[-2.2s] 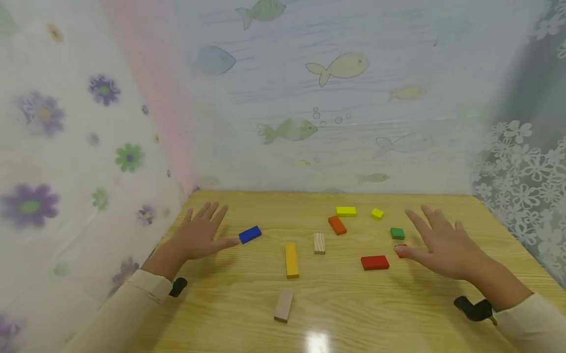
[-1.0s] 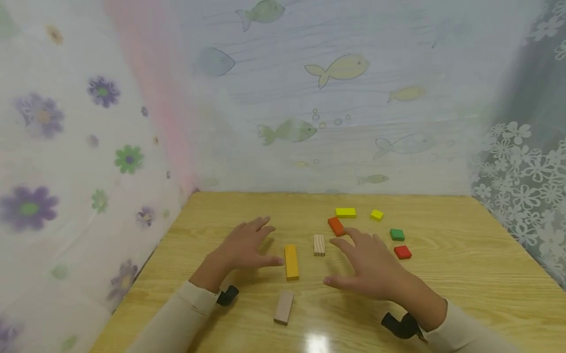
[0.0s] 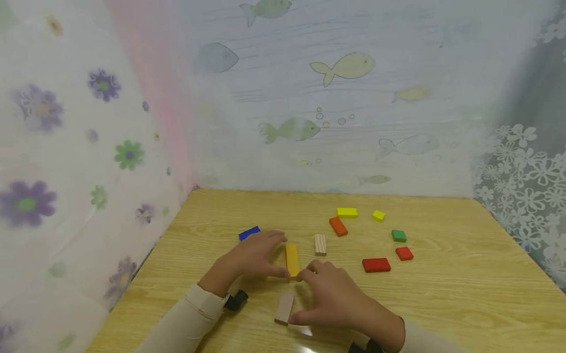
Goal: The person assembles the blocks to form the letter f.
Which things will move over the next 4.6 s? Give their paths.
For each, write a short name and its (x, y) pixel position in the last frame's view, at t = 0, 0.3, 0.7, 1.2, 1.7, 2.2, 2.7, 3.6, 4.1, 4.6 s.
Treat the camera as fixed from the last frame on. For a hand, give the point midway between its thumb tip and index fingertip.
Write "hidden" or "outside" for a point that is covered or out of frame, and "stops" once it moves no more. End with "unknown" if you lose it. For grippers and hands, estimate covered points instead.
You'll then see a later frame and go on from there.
left hand: (287, 256) (287, 258) (287, 260) (287, 260) (288, 262) (289, 266) stops
right hand: (291, 300) (288, 309) (287, 311) (287, 312) (290, 309) (294, 309) stops

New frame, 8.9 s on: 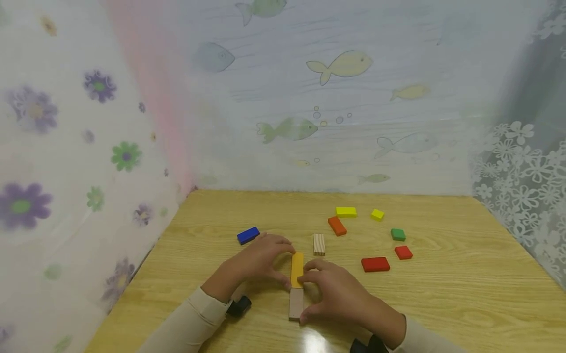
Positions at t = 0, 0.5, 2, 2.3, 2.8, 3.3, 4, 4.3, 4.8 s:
plain beige wooden block: (296, 304) (298, 309) (298, 309) (298, 309) (298, 309) (298, 309) (298, 309) (300, 309) (310, 308)
long amber block: (297, 270) (299, 274) (299, 274) (299, 274) (299, 274) (299, 274) (299, 274) (301, 274) (311, 273)
striped wooden block: (319, 244) (319, 244) (320, 247) (314, 243) (301, 240) (299, 243) (301, 245) (302, 246) (311, 246)
left hand: (291, 270) (301, 249) (317, 248) (311, 244) (298, 240) (296, 243) (296, 245) (298, 247) (306, 247)
right hand: (295, 301) (296, 300) (298, 307) (298, 307) (298, 308) (298, 307) (298, 308) (300, 308) (309, 306)

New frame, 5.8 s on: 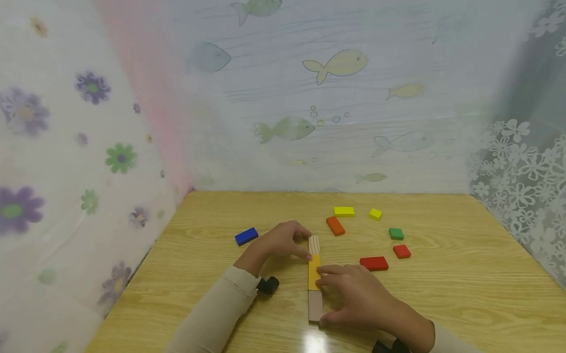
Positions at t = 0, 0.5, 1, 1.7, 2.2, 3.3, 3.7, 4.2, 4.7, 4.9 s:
blue block: (247, 236) (247, 236) (247, 236) (247, 236) (249, 235) (254, 235) (266, 233) (282, 236) (294, 238) (296, 240)
left hand: (310, 247) (311, 246) (292, 239) (253, 227) (247, 234) (251, 235) (264, 234) (281, 236) (293, 239) (294, 240)

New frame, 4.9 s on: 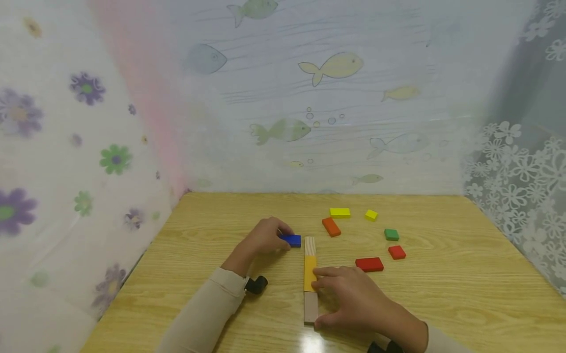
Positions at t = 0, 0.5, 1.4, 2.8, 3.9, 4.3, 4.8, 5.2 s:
right hand: (309, 305) (309, 306) (309, 306) (306, 278) (338, 208) (339, 211) stops

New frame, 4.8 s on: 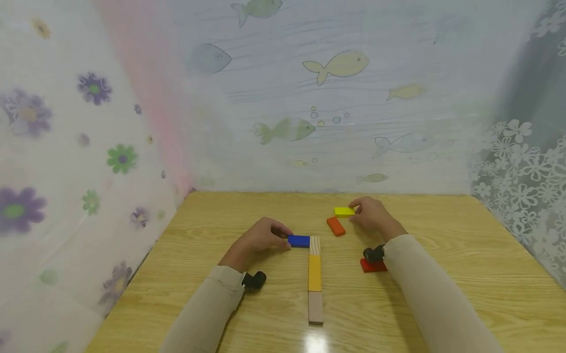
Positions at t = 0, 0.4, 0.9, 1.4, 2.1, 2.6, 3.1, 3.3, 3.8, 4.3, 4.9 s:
bright yellow rectangular block: (345, 212) (344, 211) (347, 210) (351, 214) (346, 225) (342, 233) (337, 241) (335, 244) (332, 243) (332, 243) (329, 238)
right hand: (347, 213) (348, 212) (352, 211) (356, 215) (351, 226) (346, 233) (342, 241) (339, 243) (337, 243) (336, 243) (333, 238)

